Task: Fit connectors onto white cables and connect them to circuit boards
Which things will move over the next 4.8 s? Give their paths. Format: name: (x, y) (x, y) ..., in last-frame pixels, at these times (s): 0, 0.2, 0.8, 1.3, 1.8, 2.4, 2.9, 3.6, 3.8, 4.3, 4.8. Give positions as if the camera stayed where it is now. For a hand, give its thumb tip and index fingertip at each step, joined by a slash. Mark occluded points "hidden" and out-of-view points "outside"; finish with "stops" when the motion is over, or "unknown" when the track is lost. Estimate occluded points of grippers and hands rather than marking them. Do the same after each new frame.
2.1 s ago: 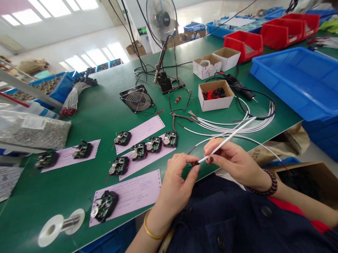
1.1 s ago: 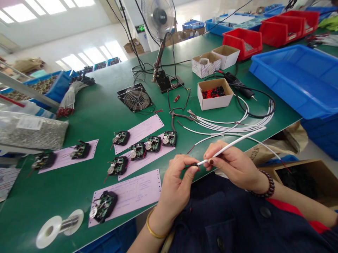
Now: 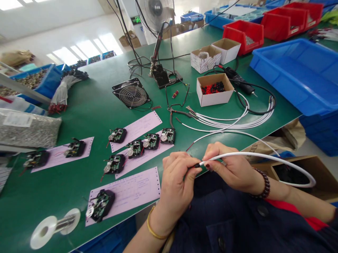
white cable with red and black leads: (280, 161) (293, 155) (290, 198) (293, 192) (294, 184) (305, 182) (294, 191) (295, 183) (295, 180) (310, 155) (221, 157)
small black connector: (197, 165) (196, 166) (203, 174) (203, 175) (205, 176) (209, 178) (213, 180) (212, 175) (211, 174) (193, 159) (193, 157)
left hand: (199, 166)/(200, 169) (199, 167)/(201, 170) (203, 174)/(205, 186) (206, 180)/(206, 182) (209, 180)/(208, 182) (208, 179)/(209, 178) (210, 181)/(215, 193) (214, 181)/(213, 186) (213, 181)/(214, 184) (193, 162)/(196, 167) (192, 155)/(196, 165)
right hand: (206, 161)/(205, 164) (206, 163)/(205, 166) (212, 177)/(209, 177) (211, 179)/(211, 178) (215, 179)/(213, 179) (216, 178)/(216, 180) (222, 185)/(222, 186) (219, 176)/(220, 177) (218, 178)/(220, 179) (247, 147)/(246, 152) (236, 165)/(244, 169)

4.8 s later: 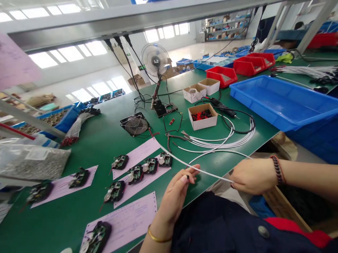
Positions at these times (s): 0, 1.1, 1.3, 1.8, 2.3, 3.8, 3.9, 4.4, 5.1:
white cable with red and black leads: (217, 176) (230, 137) (225, 125) hidden hidden hidden hidden hidden hidden
white cable with red and black leads: (224, 150) (224, 150) (224, 150) (224, 150) (229, 151) (207, 182) (206, 183) (209, 187) (239, 168)
small black connector: (187, 177) (178, 185) (179, 184) (179, 182) (185, 181) (196, 187) (198, 189) (202, 193) (225, 172)
left hand: (186, 174)/(191, 185) (183, 185)/(185, 184) (179, 183)/(184, 189) (180, 182)/(182, 179) (183, 179)/(182, 179) (194, 188)/(195, 190) (195, 189)/(197, 192) (198, 191)/(195, 200) (200, 115)/(197, 113)
right hand: (231, 183)/(241, 187) (226, 138)/(222, 140) (224, 127)/(219, 128) (208, 148)/(207, 150) (204, 163)/(203, 164) (203, 187)/(202, 190) (203, 187)/(204, 192) (205, 195)/(201, 197) (228, 174)/(220, 174)

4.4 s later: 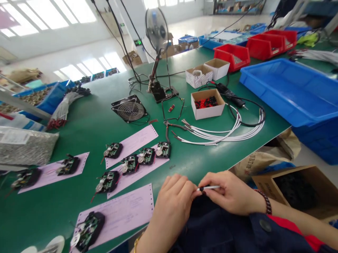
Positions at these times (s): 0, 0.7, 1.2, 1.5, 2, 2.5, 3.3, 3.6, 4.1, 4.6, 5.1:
white cable with red and black leads: (213, 188) (275, 162) (282, 160) (280, 158) (270, 154) (269, 153) (273, 152) (281, 153) (278, 191) (227, 209) (209, 205)
small black connector: (202, 189) (229, 169) (235, 168) (236, 167) (234, 165) (234, 165) (230, 164) (235, 164) (235, 176) (221, 186) (208, 188)
small red connector: hidden hidden hidden hidden hidden hidden hidden hidden (190, 179) (183, 194) (192, 195)
left hand: (198, 188)/(194, 196) (203, 103)/(200, 100) (204, 105)/(200, 101) (205, 106)/(201, 102) (206, 107)/(202, 103) (205, 104)/(202, 101) (204, 106)/(200, 104) (202, 95)/(203, 99) (185, 184)/(190, 185) (181, 197)/(182, 195) (189, 196)/(196, 198)
right hand: (205, 191)/(201, 192) (233, 171)/(223, 170) (239, 169)/(229, 169) (239, 168)/(229, 169) (237, 166)/(228, 166) (237, 167)/(228, 167) (234, 166)/(225, 166) (239, 166)/(229, 166) (237, 179)/(230, 177) (225, 187)/(216, 187) (212, 190)/(205, 188)

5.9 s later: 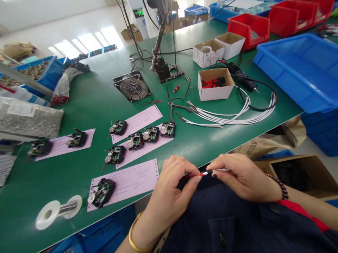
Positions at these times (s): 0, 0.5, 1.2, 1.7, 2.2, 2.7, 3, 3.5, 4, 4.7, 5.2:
white cable with red and black leads: (222, 170) (219, 175) (222, 172) (221, 172) (221, 165) (182, 164) (169, 178) (173, 173) (171, 173) (181, 164) (181, 164)
small black connector: (210, 171) (207, 178) (209, 174) (208, 174) (185, 169) (118, 182) (130, 202) (126, 194) (127, 192) hidden hidden
small red connector: (202, 174) (202, 180) (204, 176) (205, 175) (181, 170) (113, 183) (127, 203) (124, 195) (125, 193) hidden hidden
white cable with red and black leads: hidden hidden hidden hidden hidden hidden hidden hidden (229, 119) (238, 123) (266, 121)
left hand: (198, 175)/(199, 182) (198, 179)/(202, 183) (200, 176)/(201, 182) (197, 175)/(200, 181) (179, 172)/(179, 175) (188, 217)/(200, 202) (177, 219)/(186, 208) (168, 182)/(173, 175) (168, 174)/(171, 171) (207, 85)/(207, 88) (213, 87)/(210, 84)
right hand: (215, 172)/(209, 175) (213, 176)/(208, 179) (214, 175)/(209, 177) (214, 174)/(208, 177) (223, 171)/(216, 170) (188, 164)/(178, 165) (171, 179)/(166, 181) (183, 170)/(179, 167) (197, 123)/(198, 124) (240, 125)/(233, 125) (265, 124)/(258, 123)

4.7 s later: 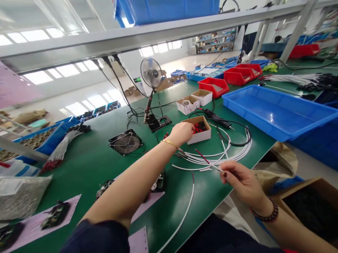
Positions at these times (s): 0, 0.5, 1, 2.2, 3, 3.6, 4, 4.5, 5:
white cable with red and black leads: (221, 170) (242, 167) (271, 174) (240, 200) (230, 210) (226, 218) (226, 224) (226, 224) (226, 220)
small black connector: hidden hidden hidden (184, 195) (181, 220) (203, 225) (203, 230) (208, 227) (208, 223)
left hand: (192, 132)/(192, 134) (199, 129)/(196, 128) (200, 129)/(196, 127) (187, 198)/(188, 197) (183, 226)/(183, 216) (206, 230)/(202, 231) (205, 233)/(205, 238) (209, 217)/(210, 250) (214, 223)/(213, 239)
right hand: (223, 172)/(218, 172) (243, 169)/(237, 169) (270, 178)/(266, 175) (240, 202)/(237, 206) (229, 214)/(228, 219) (215, 225)/(216, 231) (216, 229)/(218, 237) (217, 229)/(219, 237) (218, 223)/(218, 230)

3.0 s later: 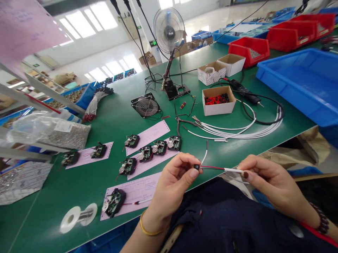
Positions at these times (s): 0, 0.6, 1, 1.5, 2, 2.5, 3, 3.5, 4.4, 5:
white cable with red and black leads: (241, 171) (234, 177) (233, 180) (234, 181) (234, 178) (232, 175) (225, 181) outside (256, 106) (256, 106)
small black connector: (196, 167) (212, 176) (212, 180) (217, 179) (216, 177) (218, 176) (222, 177) (209, 171) (189, 163) (190, 164)
white cable with red and black leads: hidden hidden hidden hidden hidden hidden hidden hidden (243, 127) (250, 161)
left hand: (197, 171)/(198, 165) (215, 181)/(211, 180) (214, 182)/(212, 186) (219, 172)/(215, 194) (223, 178)/(218, 188) (219, 176)/(218, 184) (223, 176)/(216, 200) (189, 161)/(188, 168) (190, 166)/(191, 161) (192, 168)/(187, 165)
right hand: (242, 172)/(237, 177) (224, 179)/(223, 183) (225, 181)/(225, 187) (225, 182)/(225, 187) (226, 178)/(225, 183) (224, 175)/(221, 178) (226, 181)/(231, 191) outside (205, 132)/(202, 134) (231, 171)/(229, 179)

